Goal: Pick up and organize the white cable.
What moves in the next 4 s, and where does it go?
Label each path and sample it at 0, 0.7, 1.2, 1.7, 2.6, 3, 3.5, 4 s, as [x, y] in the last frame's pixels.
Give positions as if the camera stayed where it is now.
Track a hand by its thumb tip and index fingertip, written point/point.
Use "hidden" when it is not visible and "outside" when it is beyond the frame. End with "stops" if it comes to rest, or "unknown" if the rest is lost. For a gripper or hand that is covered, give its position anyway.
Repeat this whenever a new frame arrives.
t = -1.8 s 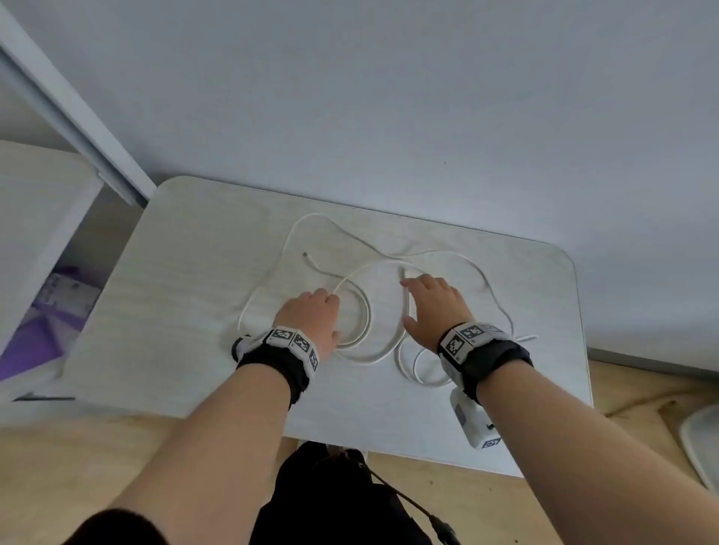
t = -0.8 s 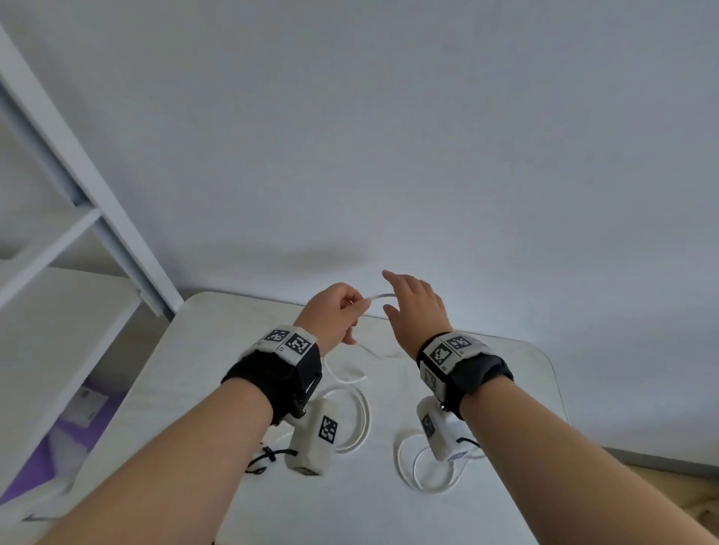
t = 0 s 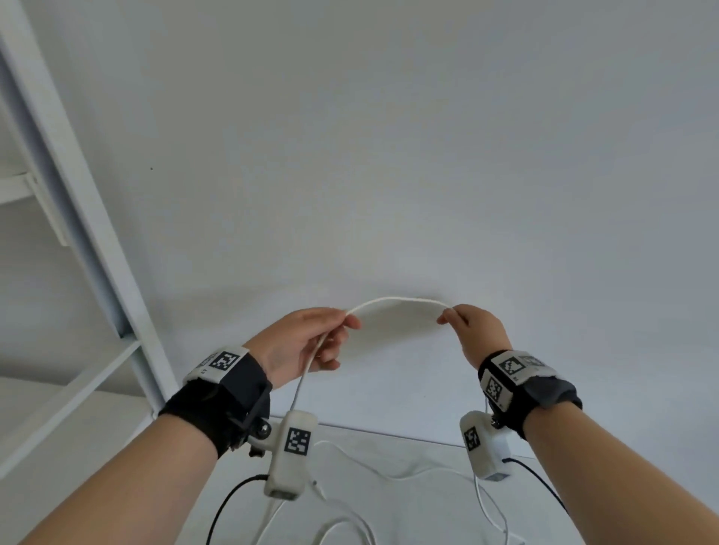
white cable: [393, 299] [351, 346] [361, 333] [356, 331] [362, 322] [368, 305] [328, 265] [340, 326]
left hand: [348, 314]/[361, 327] [323, 276]/[342, 279] [313, 257]/[328, 261] [289, 255]/[320, 257] [367, 320]/[384, 353] [347, 294]/[342, 330] [283, 237]/[292, 264] [349, 285]/[363, 310]
right hand: [448, 308]/[438, 322] [378, 387]/[381, 396] [408, 384]/[399, 388] [417, 403]/[407, 402] [380, 308]/[373, 310] [391, 302]/[403, 319] [430, 373]/[430, 393] [369, 391]/[374, 411]

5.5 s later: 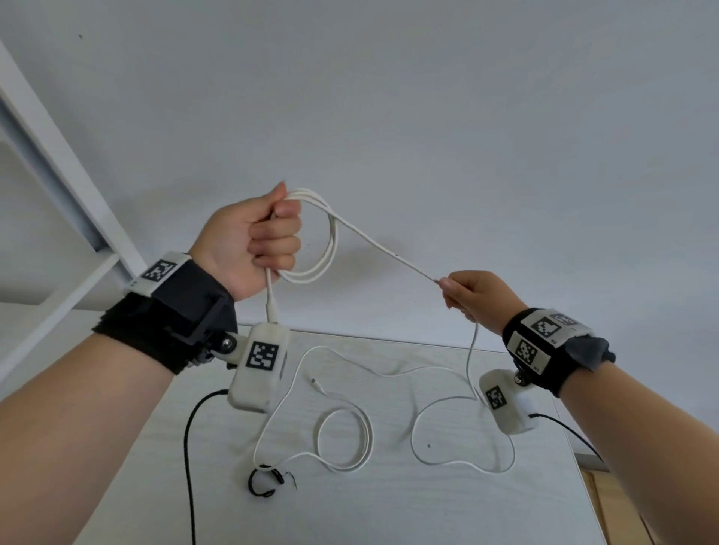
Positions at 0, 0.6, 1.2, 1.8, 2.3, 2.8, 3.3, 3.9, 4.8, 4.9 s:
white cable: [333, 230] [291, 226] [325, 274] [351, 284] [346, 267] [288, 229] [314, 256] [344, 297] [308, 211] [277, 191]
left hand: [296, 190]/[299, 211] [252, 176]/[262, 198] [338, 222]/[340, 253] [360, 263]/[356, 295] [313, 223]/[311, 252] [239, 179]/[249, 199] [325, 212]/[333, 227] [364, 273]/[371, 295] [266, 177]/[284, 182] [237, 154]/[245, 159]
right hand: [437, 280]/[452, 307] [439, 330]/[428, 334] [381, 345]/[375, 361] [398, 252]/[393, 275] [402, 269]/[415, 297] [447, 305]/[448, 319] [374, 347]/[382, 363] [370, 269]/[376, 287] [415, 290]/[419, 317] [418, 307]/[421, 334]

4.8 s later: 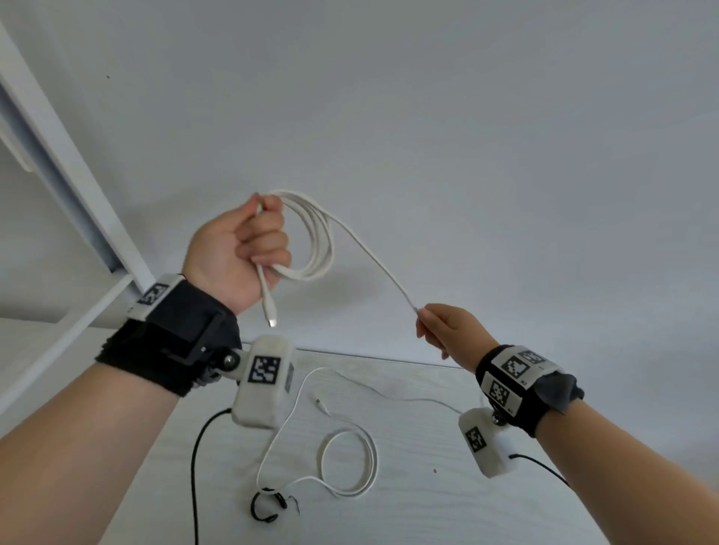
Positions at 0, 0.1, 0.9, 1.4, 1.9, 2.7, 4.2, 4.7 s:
white cable: [315, 236] [285, 217] [311, 286] [337, 315] [363, 324] [293, 245] [345, 312] [351, 316]
left hand: [275, 205]/[292, 210] [249, 184]/[256, 189] [323, 243]/[332, 265] [357, 281]/[362, 309] [353, 280]/[352, 304] [251, 205]/[260, 215] [353, 283]/[354, 307] [325, 265]/[331, 289]
right hand: [419, 312]/[422, 339] [422, 329]/[425, 356] [341, 344]/[349, 361] [365, 281]/[371, 302] [377, 279]/[402, 299] [414, 318]/[418, 326] [351, 293]/[367, 281] [397, 279]/[411, 302]

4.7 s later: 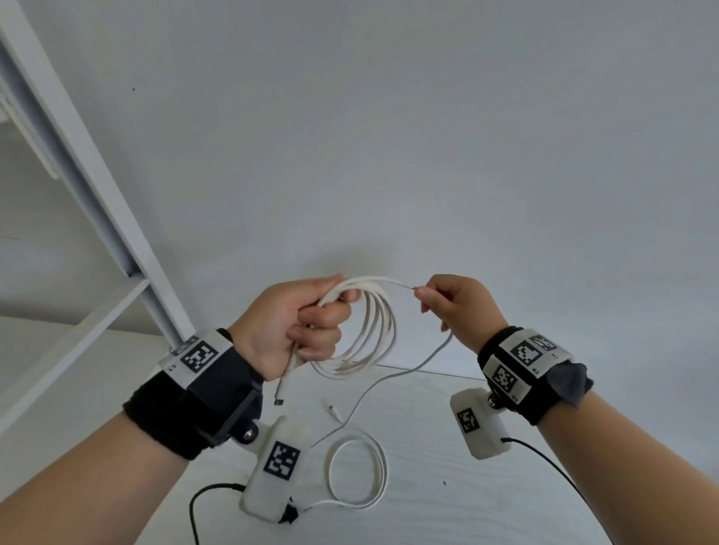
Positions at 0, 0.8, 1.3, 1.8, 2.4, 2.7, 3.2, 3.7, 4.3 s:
white cable: [365, 326] [309, 246] [326, 286] [355, 304] [361, 316] [341, 276] [324, 259] [343, 275] [368, 298]
left hand: [341, 274]/[347, 299] [265, 203]/[283, 220] [332, 242]/[344, 264] [369, 287]/[361, 320] [333, 249]/[344, 294] [294, 209]/[318, 248] [298, 203]/[313, 220] [354, 244]/[358, 245] [381, 296]/[377, 315]
right hand: [411, 288]/[425, 312] [408, 344]/[395, 332] [361, 343]/[343, 339] [359, 310]/[385, 297] [416, 279]/[438, 297] [420, 301]/[426, 323] [412, 329]/[388, 314] [376, 348]/[356, 337] [364, 328]/[361, 337]

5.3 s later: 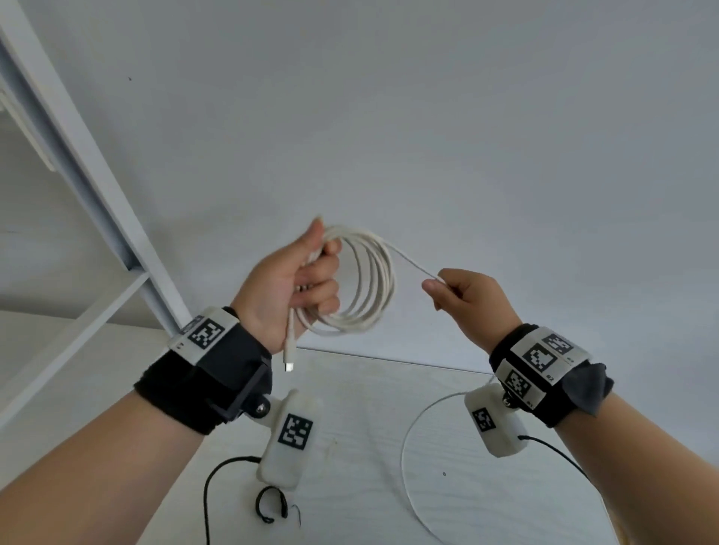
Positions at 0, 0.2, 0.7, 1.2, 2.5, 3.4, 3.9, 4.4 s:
white cable: [357, 281] [312, 231] [315, 253] [352, 287] [362, 318] [337, 264] [368, 290] [380, 307]
left hand: [314, 214]/[329, 249] [252, 176]/[280, 202] [309, 208]/[325, 215] [387, 284]/[359, 298] [338, 248]/[348, 290] [362, 250]/[343, 258] [382, 293]/[361, 312] [392, 309]/[383, 334]
right hand: [425, 280]/[444, 310] [439, 297]/[443, 324] [384, 337]/[375, 349] [353, 333]/[344, 339] [404, 305]/[413, 331] [372, 344]/[370, 351] [377, 330]/[373, 341] [385, 325]/[423, 298]

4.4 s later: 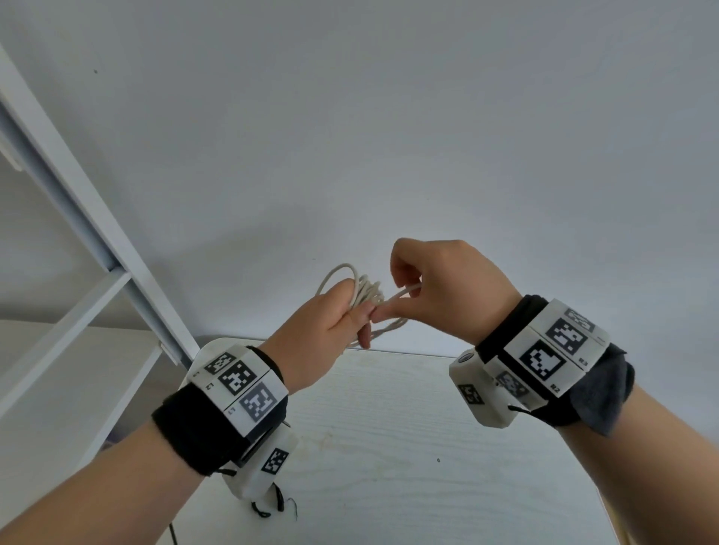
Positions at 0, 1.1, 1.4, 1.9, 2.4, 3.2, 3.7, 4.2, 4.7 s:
white cable: [362, 298] [373, 339] [371, 340] [329, 271] [312, 273] [351, 312] [365, 359] [366, 355] [352, 358]
left hand: [374, 299]/[366, 325] [379, 284]/[386, 324] [380, 298]/[371, 326] [281, 220]/[293, 234] [323, 243]/[328, 236] [363, 294]/[364, 314] [377, 261]/[380, 342] [385, 249]/[382, 335] [364, 258]/[362, 301]
right hand: [366, 316]/[404, 286] [388, 307]/[386, 306] [381, 300]/[377, 301] [397, 313]/[375, 316] [384, 358]/[344, 333] [349, 321]/[340, 322] [363, 306]/[379, 302] [378, 284]/[385, 296] [359, 332]/[376, 324]

